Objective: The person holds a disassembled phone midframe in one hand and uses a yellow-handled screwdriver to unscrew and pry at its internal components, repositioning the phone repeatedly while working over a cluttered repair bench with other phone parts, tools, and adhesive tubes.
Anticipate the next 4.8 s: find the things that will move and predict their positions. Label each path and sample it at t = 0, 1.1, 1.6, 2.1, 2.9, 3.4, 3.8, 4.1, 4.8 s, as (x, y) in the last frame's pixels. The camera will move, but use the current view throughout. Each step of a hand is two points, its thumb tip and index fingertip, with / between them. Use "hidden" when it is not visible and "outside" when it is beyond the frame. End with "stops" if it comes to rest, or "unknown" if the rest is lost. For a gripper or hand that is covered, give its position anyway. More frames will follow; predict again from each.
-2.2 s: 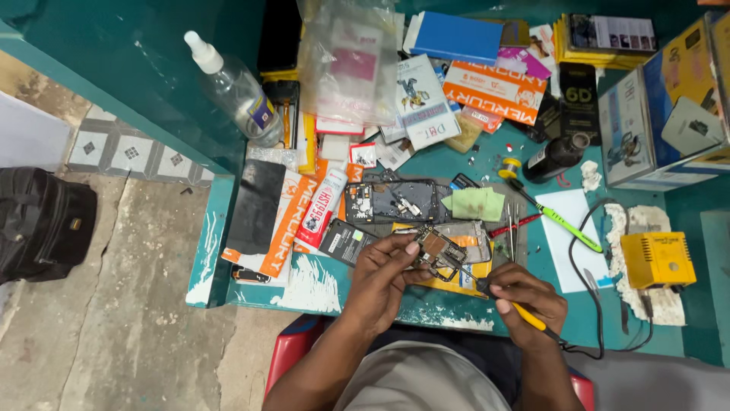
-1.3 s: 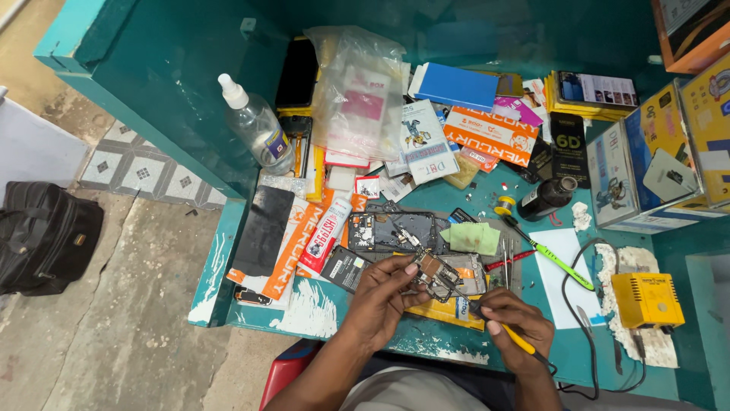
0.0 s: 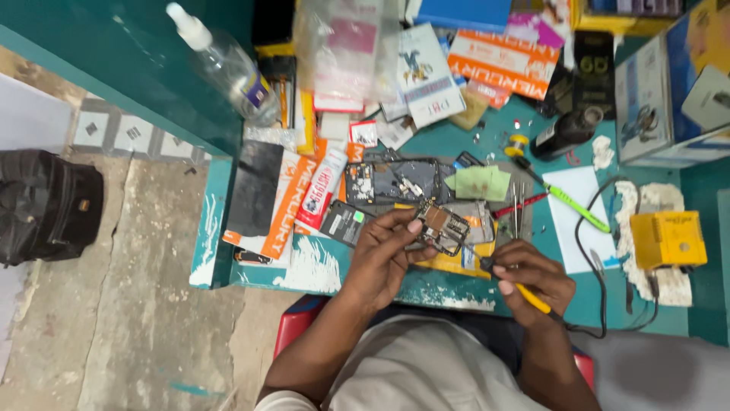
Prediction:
phone circuit board with copper shield: (441, 226) (441, 237) (441, 238) (417, 226) (428, 229) (428, 229) (430, 228) (437, 231) (456, 233)
yellow-handled screwdriver-like tool with cord: (522, 290) (525, 303) (525, 303) (534, 299) (511, 300) (512, 297) (518, 292) (535, 295) (517, 299)
left hand: (413, 228)/(418, 216) (410, 239)/(415, 225) (408, 237)/(415, 225) (428, 241)/(407, 207) (441, 257)/(421, 203) (440, 255)/(423, 200) (439, 253)/(422, 199) (428, 248)/(414, 198) (440, 258)/(425, 203)
right hand: (499, 279)/(499, 270) (502, 295)/(502, 283) (502, 296)/(503, 285) (522, 301)/(522, 287) (489, 289)/(494, 281) (492, 287)/(496, 276) (507, 291)/(505, 270) (532, 299)/(524, 272) (505, 296)/(500, 277)

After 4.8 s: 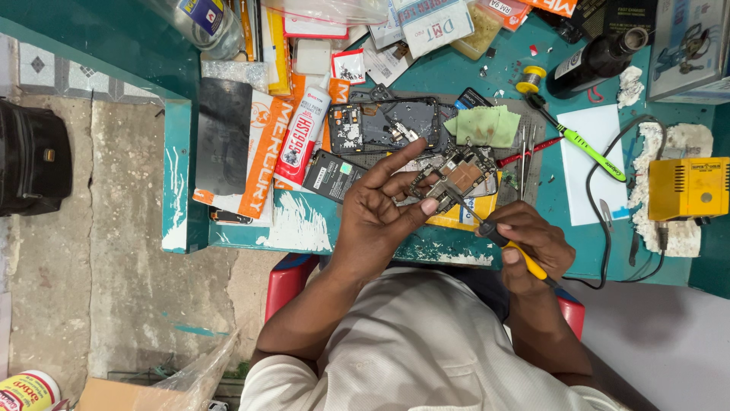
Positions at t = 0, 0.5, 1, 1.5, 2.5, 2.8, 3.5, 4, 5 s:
phone circuit board with copper shield: (455, 180) (456, 176) (454, 174) (453, 177) (435, 174) (445, 181) (447, 185) stops
left hand: (436, 208)/(421, 146) (436, 205)/(424, 143) (434, 201)/(422, 139) (431, 203)/(420, 143) (424, 192)/(420, 138) (430, 201)/(412, 133) (434, 206)/(419, 136) (437, 209)/(421, 138) (435, 209)/(413, 136)
right hand: (504, 247)/(500, 227) (502, 240)/(500, 224) (497, 239)/(497, 223) (500, 245)/(499, 226) (505, 244)/(504, 223) (489, 243)/(492, 229) (484, 243)/(491, 234) (501, 247)/(495, 226) (506, 237)/(499, 217)

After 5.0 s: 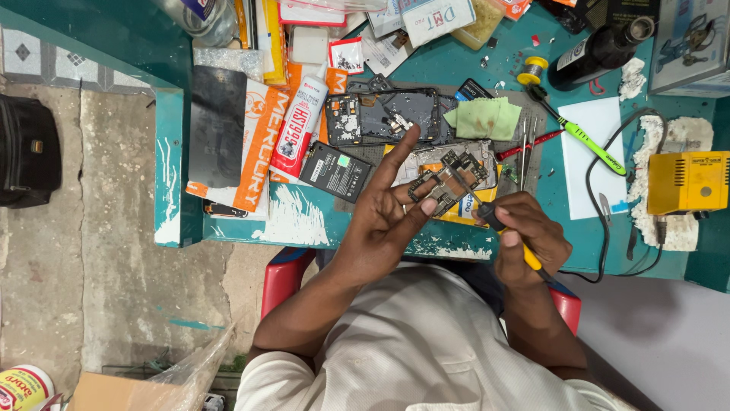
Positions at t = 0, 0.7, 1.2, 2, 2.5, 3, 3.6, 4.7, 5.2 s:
phone circuit board with copper shield: (448, 182) (446, 180) (445, 180) (446, 179) (438, 179) (410, 177) (432, 192) (435, 191) (438, 190)
yellow-handled screwdriver-like tool with cord: (516, 239) (520, 237) (524, 233) (511, 245) (525, 239) (531, 247) (515, 245) (528, 239) (527, 238)
left hand: (434, 203)/(412, 128) (431, 202)/(408, 126) (431, 203)/(407, 126) (431, 200)/(406, 125) (429, 197)/(412, 133) (424, 186)/(413, 159) (441, 209)/(440, 160) (434, 204)/(386, 120) (434, 205)/(380, 120)
right hand: (504, 230)/(498, 211) (514, 229)/(507, 207) (524, 231)/(512, 203) (500, 239)/(494, 218) (527, 246)/(516, 215) (535, 254)/(524, 225) (506, 241)/(498, 219) (510, 236)/(509, 217) (511, 235)/(508, 218)

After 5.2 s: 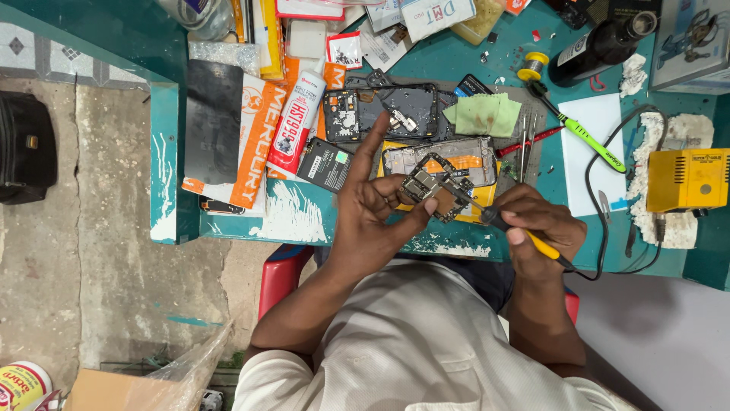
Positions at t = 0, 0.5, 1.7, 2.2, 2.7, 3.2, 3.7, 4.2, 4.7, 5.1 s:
phone circuit board with copper shield: (437, 187) (436, 186) (407, 169) (431, 183) (433, 185) (431, 184) (428, 183) (402, 177) (403, 191) (443, 199)
yellow-handled screwdriver-like tool with cord: (526, 235) (528, 234) (540, 237) (525, 237) (521, 239) (516, 240) (517, 240) (543, 236) (556, 224) (524, 221)
left hand: (433, 202)/(378, 116) (431, 201)/(375, 116) (431, 187)/(406, 133) (445, 207)/(405, 136) (445, 208)/(401, 136) (443, 207)/(396, 133) (443, 205)/(397, 133) (416, 173)/(408, 159) (431, 185)/(415, 182) (458, 222)/(453, 218)
right hand: (510, 232)/(507, 216) (518, 230)/(509, 212) (542, 239)/(531, 216) (516, 232)/(509, 212) (500, 235)/(504, 219) (495, 238)/(501, 222) (498, 236)/(501, 221) (545, 242)/(539, 212) (574, 247)/(563, 201) (491, 248)/(515, 196)

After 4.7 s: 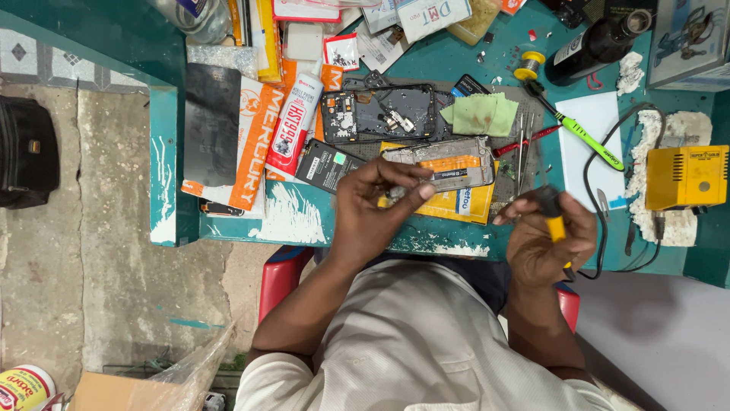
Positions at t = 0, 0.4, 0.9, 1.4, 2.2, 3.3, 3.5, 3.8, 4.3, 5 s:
phone circuit board with copper shield: (401, 192) (442, 199) (446, 192) (445, 191) (407, 159) (418, 177) (422, 182) (425, 189) stops
yellow-handled screwdriver-like tool with cord: (554, 223) (523, 220) (525, 210) (521, 208) (554, 218) (523, 256) (514, 258) (507, 261) (512, 257) (511, 252)
left hand: (429, 186)/(413, 183) (456, 221)/(451, 218) (437, 201)/(443, 191) (436, 207)/(427, 195) (391, 173)/(395, 135) (408, 205)/(421, 143) (414, 217)/(426, 149) (413, 224)/(424, 154) (414, 228)/(431, 158) (417, 229)/(429, 158)
right hand: (573, 246)/(561, 200) (490, 248)/(513, 196) (470, 227)/(514, 186) (475, 219)/(512, 189) (565, 216)/(560, 193) (527, 262)/(526, 231) (511, 266)/(504, 238) (499, 266)/(487, 242) (508, 257)/(492, 237) (507, 253)/(491, 233)

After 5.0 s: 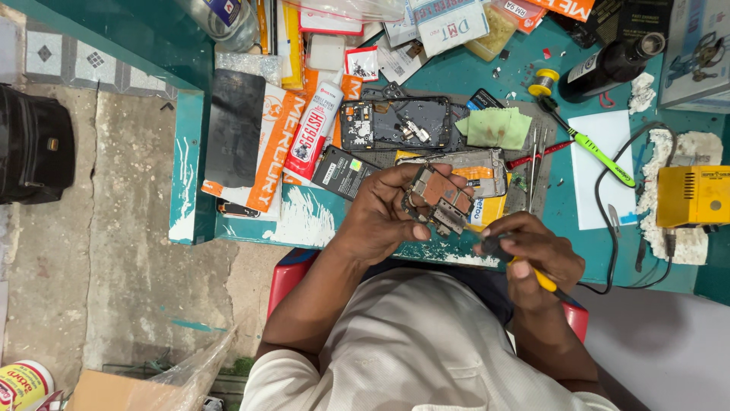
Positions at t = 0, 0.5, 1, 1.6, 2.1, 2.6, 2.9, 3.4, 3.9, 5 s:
right hand: (518, 264)/(503, 245) (496, 276)/(497, 259) (495, 276)/(495, 259) (510, 266)/(502, 242) (517, 270)/(504, 245) (522, 269)/(503, 248) (526, 263)/(509, 239) (523, 271)/(508, 248) (523, 268)/(501, 248) (522, 263)/(504, 240)

